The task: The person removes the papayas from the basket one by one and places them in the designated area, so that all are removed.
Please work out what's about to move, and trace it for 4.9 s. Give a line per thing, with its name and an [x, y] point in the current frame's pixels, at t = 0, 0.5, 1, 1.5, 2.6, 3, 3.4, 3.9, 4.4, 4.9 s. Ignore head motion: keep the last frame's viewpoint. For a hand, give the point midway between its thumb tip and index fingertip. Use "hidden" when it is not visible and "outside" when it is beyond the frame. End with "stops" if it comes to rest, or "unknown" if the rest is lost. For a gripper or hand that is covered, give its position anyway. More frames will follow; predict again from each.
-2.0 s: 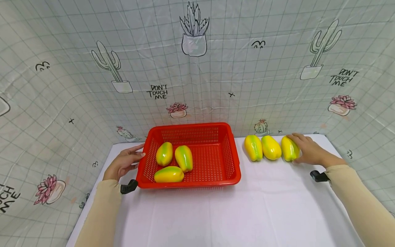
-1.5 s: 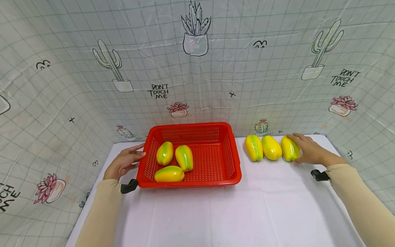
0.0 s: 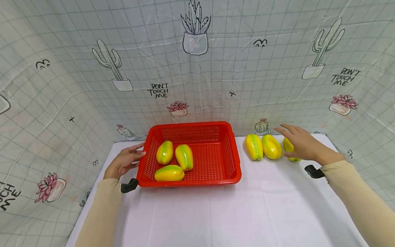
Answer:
right hand: [278, 142] [266, 143] [249, 146] [232, 148] [205, 153] [199, 154] [192, 155] [187, 157] stops

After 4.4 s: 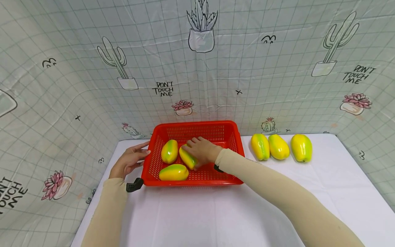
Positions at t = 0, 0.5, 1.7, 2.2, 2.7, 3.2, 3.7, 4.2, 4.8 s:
yellow-green papaya: [189, 157] [191, 158] [224, 142] [243, 140] [262, 149] [269, 160] [270, 167] [270, 173] [270, 173]
right hand: [190, 158] [191, 158] [222, 143] [241, 141] [262, 149] [268, 160] [269, 167] [269, 172] [268, 173]

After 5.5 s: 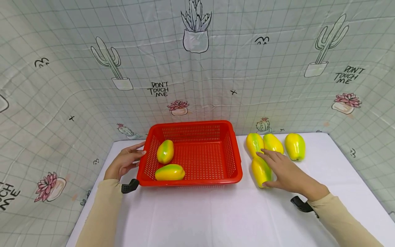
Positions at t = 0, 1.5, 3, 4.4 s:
right hand: [260, 168] [215, 152] [178, 168] [172, 175]

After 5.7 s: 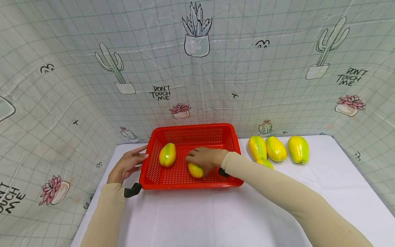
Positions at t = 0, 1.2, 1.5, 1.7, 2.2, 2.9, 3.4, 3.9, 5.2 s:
yellow-green papaya: [196, 168] [225, 145] [239, 146] [250, 146] [274, 154] [292, 165] [292, 174] [289, 177] [286, 176]
right hand: [196, 170] [223, 150] [236, 149] [246, 149] [270, 156] [287, 167] [287, 176] [284, 179] [281, 172]

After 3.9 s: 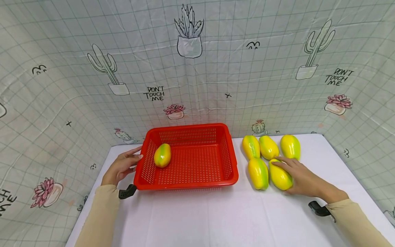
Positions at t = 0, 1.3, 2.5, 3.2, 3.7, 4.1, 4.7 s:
right hand: [277, 177] [274, 170] [247, 152] [224, 148] [206, 150] [194, 153] [178, 153]

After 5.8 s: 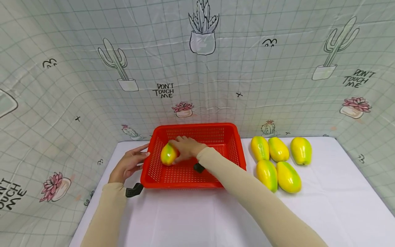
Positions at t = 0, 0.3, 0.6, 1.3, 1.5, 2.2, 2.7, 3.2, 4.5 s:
yellow-green papaya: [169, 154] [169, 154] [169, 156] [170, 159] [171, 161] [190, 153] [207, 147] [227, 143] [277, 151]
right hand: [172, 152] [170, 154] [169, 157] [170, 160] [172, 161] [189, 153] [206, 149] [226, 146] [276, 155]

